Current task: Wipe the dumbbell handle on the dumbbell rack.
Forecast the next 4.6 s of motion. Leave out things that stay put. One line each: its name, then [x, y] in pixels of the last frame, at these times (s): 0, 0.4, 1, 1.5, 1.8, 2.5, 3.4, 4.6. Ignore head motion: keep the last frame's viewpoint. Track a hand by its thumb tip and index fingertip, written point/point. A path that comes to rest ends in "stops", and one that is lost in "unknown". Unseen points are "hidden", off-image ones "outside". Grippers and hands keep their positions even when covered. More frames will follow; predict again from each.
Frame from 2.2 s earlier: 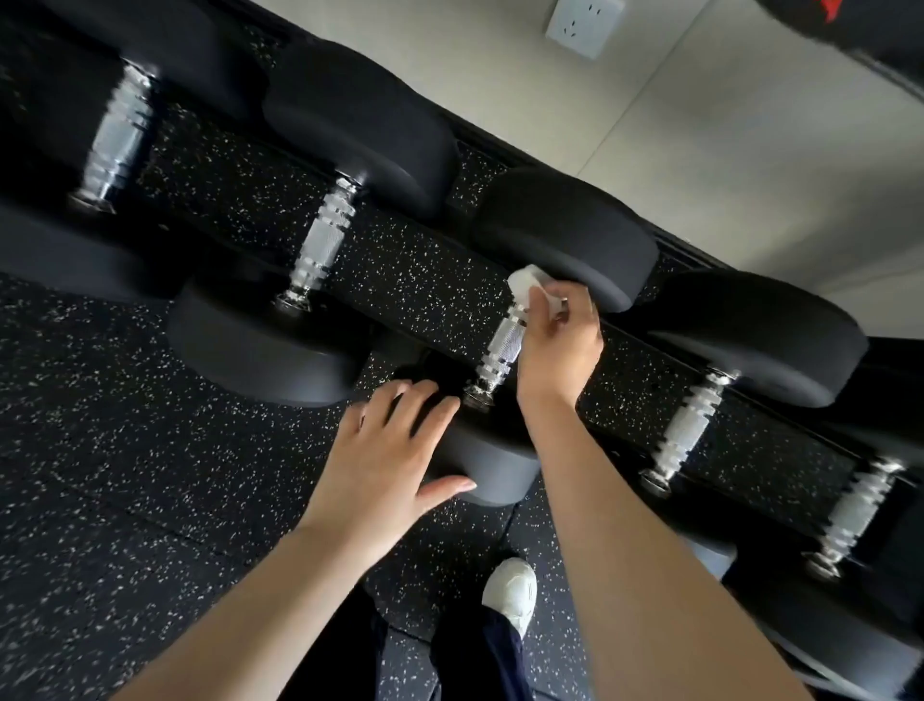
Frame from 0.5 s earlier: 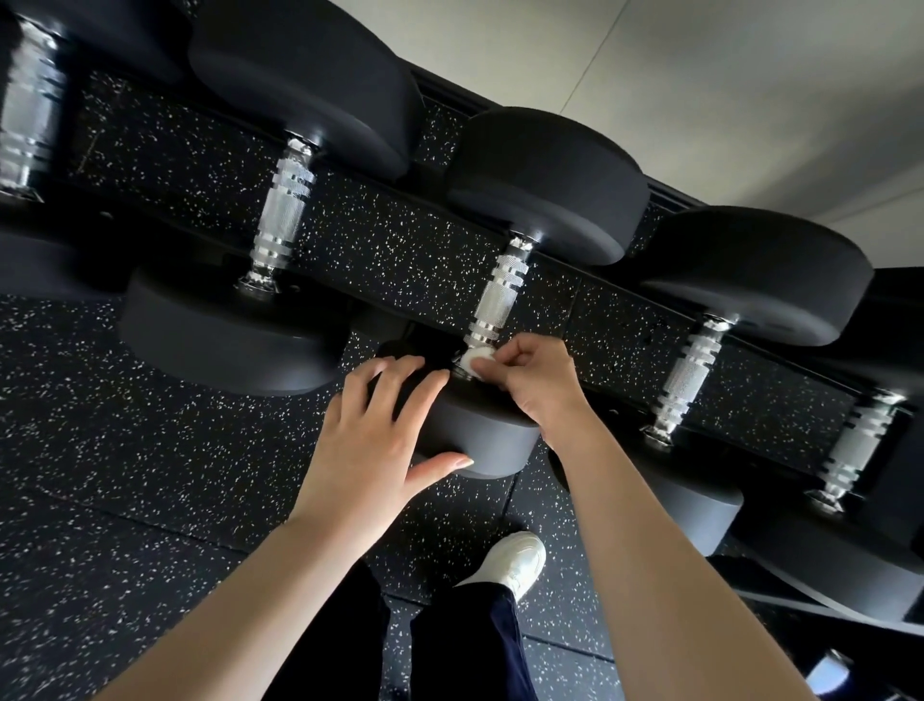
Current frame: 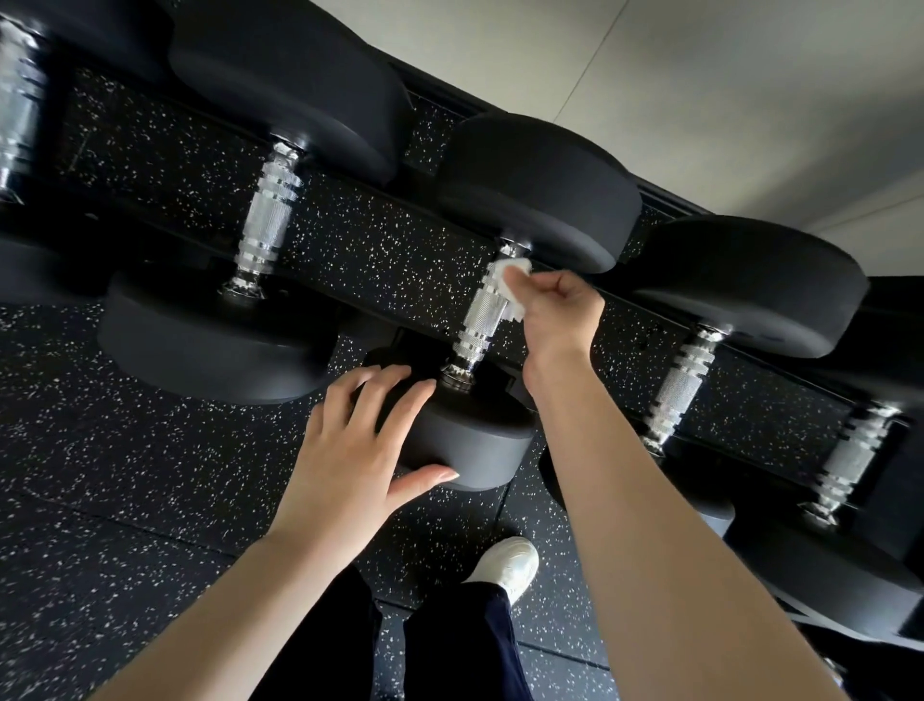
small white wipe: [510, 280] [526, 260] [520, 271] [497, 336] [486, 362] [465, 365] [451, 317] [518, 292]
right hand: [504, 270]/[523, 283] [525, 250]/[536, 265] [510, 274]/[505, 262] [494, 347]/[483, 334] [477, 374]/[469, 362] [458, 367]/[451, 363] [451, 310]/[460, 308] [522, 286]/[528, 286]

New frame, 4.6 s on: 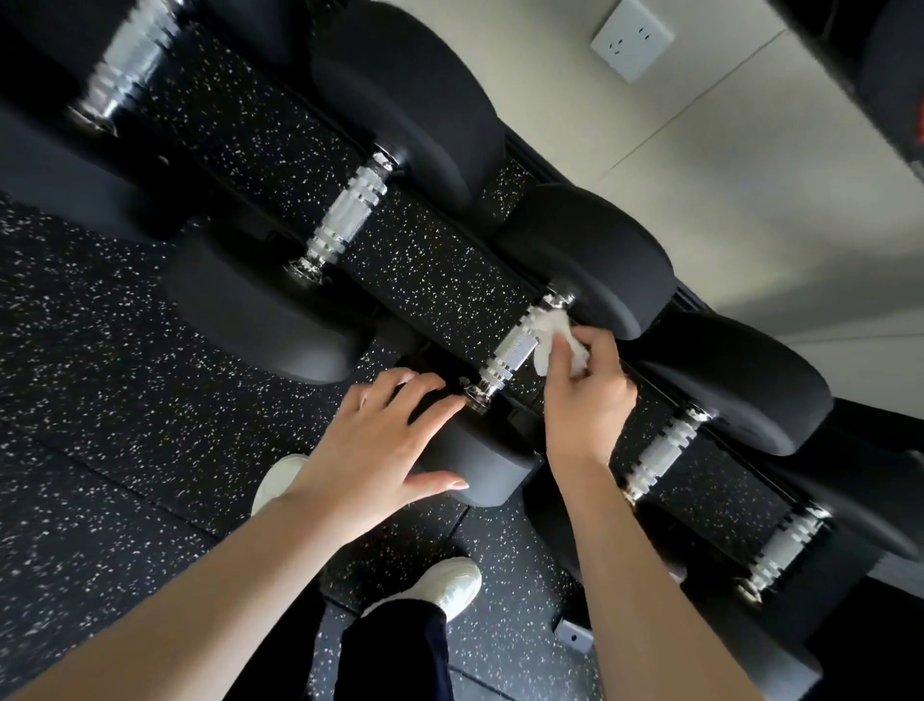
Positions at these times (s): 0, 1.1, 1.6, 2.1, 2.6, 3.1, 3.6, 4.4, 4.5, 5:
small white wipe: [557, 340] [383, 163] [358, 180] [305, 261] [316, 265] [358, 233] [394, 171] [387, 195] [383, 195] [364, 231]
left hand: [463, 476]/[452, 398] [270, 330]/[260, 272] [268, 330]/[262, 270] [267, 330]/[261, 270] stops
right hand: [562, 335]/[566, 337] [386, 166]/[392, 166] [360, 181]/[366, 175] [299, 261]/[310, 257] [309, 282]/[325, 280] [348, 237]/[360, 238] [387, 170]/[394, 179] [376, 206]/[387, 190] [371, 209]/[370, 189] [348, 262]/[353, 227]

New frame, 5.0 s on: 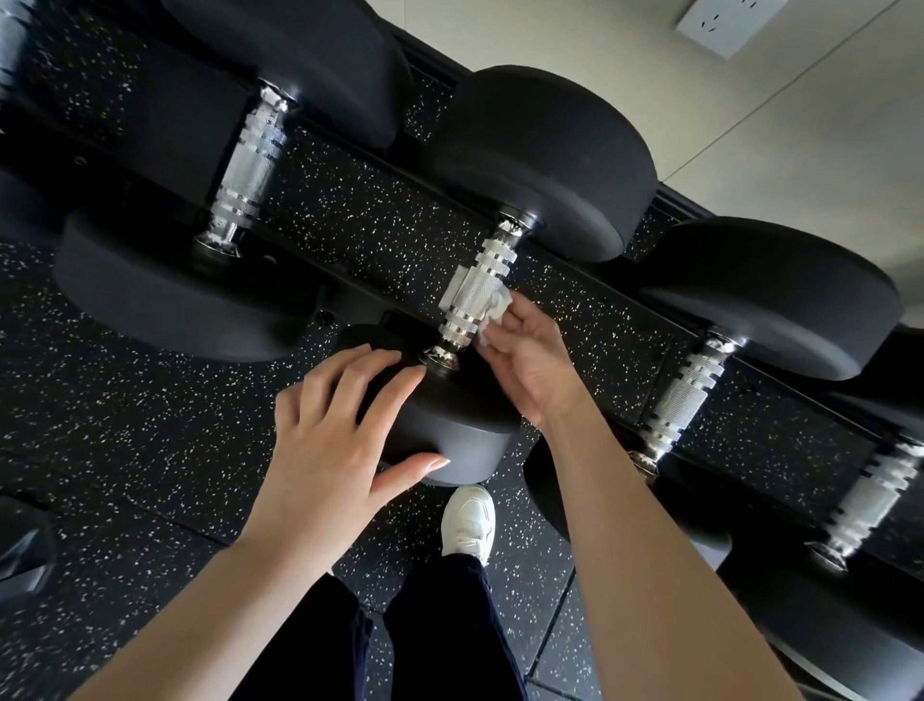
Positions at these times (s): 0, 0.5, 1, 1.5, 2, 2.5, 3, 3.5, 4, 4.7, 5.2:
small white wipe: [487, 299] [472, 344] [471, 355] [426, 330] [432, 320] [475, 219] [485, 245] [313, 147] [262, 97] [241, 143] [223, 242]
left hand: [439, 447]/[409, 370] [436, 448]/[409, 370] [438, 448]/[412, 373] [434, 449]/[408, 368] [434, 445]/[411, 371] [432, 447]/[411, 372] [431, 443]/[404, 365] [229, 314]/[200, 253] [149, 308]/[162, 245] [148, 306]/[159, 240] [139, 303]/[150, 236]
right hand: [475, 336]/[473, 297] [464, 375]/[469, 348] [466, 357]/[469, 351] [414, 330]/[425, 317] [427, 319]/[433, 315] [480, 214]/[491, 218] [486, 244]/[494, 240] [309, 146]/[324, 136] [246, 96]/[270, 95] [236, 154]/[248, 143] [228, 240]/[225, 235]

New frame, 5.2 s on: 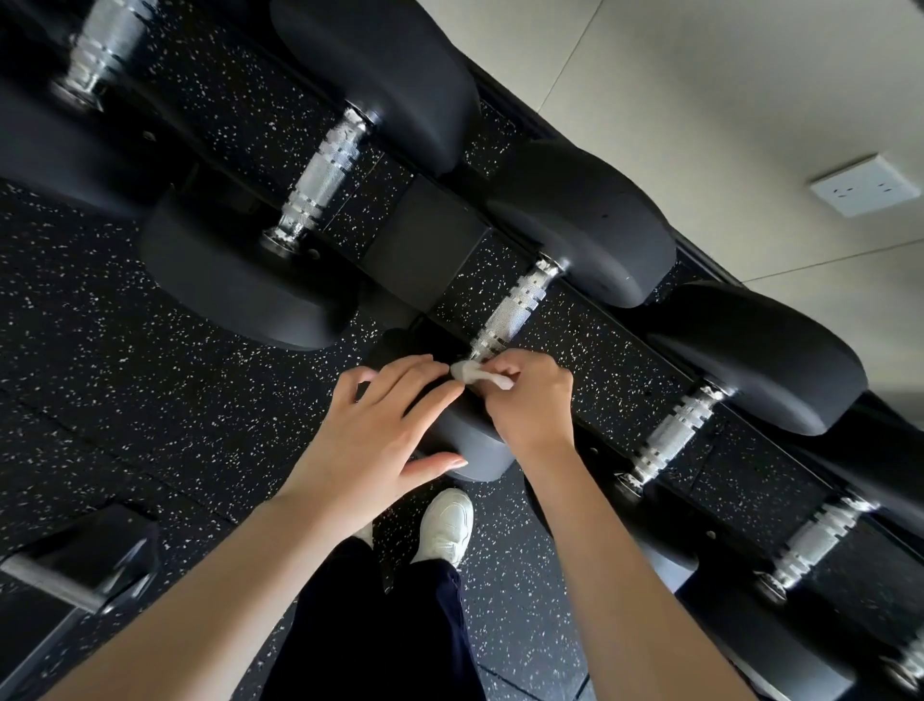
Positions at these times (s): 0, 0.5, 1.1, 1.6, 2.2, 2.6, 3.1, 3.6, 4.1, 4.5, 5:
small white wipe: [478, 374] [491, 365] [556, 281] [549, 283] [494, 355] [498, 363] [452, 352] [468, 321] [508, 263] [466, 346] [372, 221]
left hand: [458, 450]/[450, 382] [459, 450]/[449, 384] [459, 448]/[449, 385] [461, 448]/[448, 384] [462, 449]/[449, 383] [461, 450]/[449, 385] [459, 454]/[439, 372] [457, 451]/[431, 369] [457, 451]/[433, 368] [450, 446]/[421, 367] [276, 306]/[248, 238]
right hand: [486, 375]/[478, 366] [484, 373]/[493, 371] [545, 281]/[550, 285] [550, 286]/[526, 276] [487, 374]/[473, 357] [492, 378]/[500, 366] [448, 352]/[449, 344] [474, 316]/[481, 310] [518, 258]/[528, 265] [466, 342]/[466, 338] [378, 217]/[398, 215]

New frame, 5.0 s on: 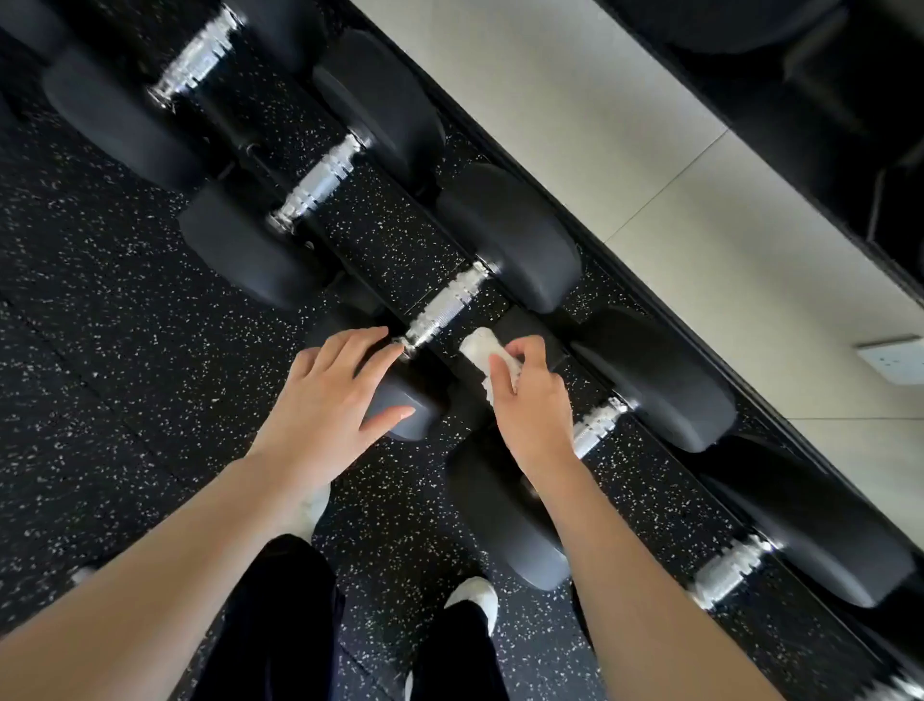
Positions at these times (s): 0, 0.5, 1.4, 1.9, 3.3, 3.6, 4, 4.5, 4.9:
small white wipe: [488, 354] [475, 270] [402, 335] [408, 345] [471, 288] [434, 331] [426, 350] [414, 341] [396, 324]
left hand: [406, 410]/[391, 352] [377, 384]/[375, 342] stops
right hand: [496, 354]/[508, 350] [485, 270]/[498, 278] [411, 336]/[411, 330] [404, 347]/[417, 349] [466, 292]/[471, 280] [433, 336]/[429, 320] [415, 358]/[422, 352] [403, 340]/[408, 335] [378, 315]/[397, 321]

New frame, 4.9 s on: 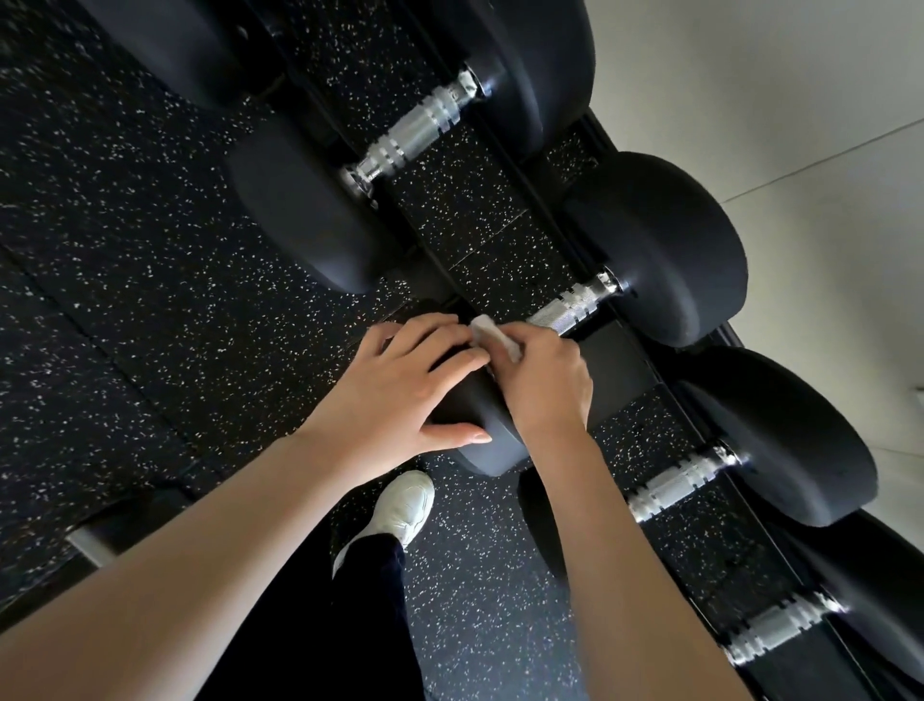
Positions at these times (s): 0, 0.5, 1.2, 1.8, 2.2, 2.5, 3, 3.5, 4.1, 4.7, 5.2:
small white wipe: [494, 335] [538, 289] [525, 319] [497, 185] [472, 100] [460, 89] [352, 157] [368, 178] [426, 143] [458, 90] [475, 90]
left hand: [484, 424]/[474, 354] [484, 423]/[476, 353] [488, 429]/[477, 355] [344, 241]/[333, 171] [297, 222]/[314, 154] [296, 220]/[316, 156] [293, 220]/[315, 153] [297, 218]/[314, 154] [297, 204]/[317, 154] stops
right hand: [478, 324]/[490, 328] [541, 289]/[555, 292] [524, 321]/[522, 319] [497, 184]/[503, 184] [474, 101]/[482, 102] [457, 98]/[467, 92] [346, 153]/[356, 149] [358, 184]/[375, 182] [417, 141]/[433, 147] [447, 97]/[457, 104] [464, 95]/[478, 104]

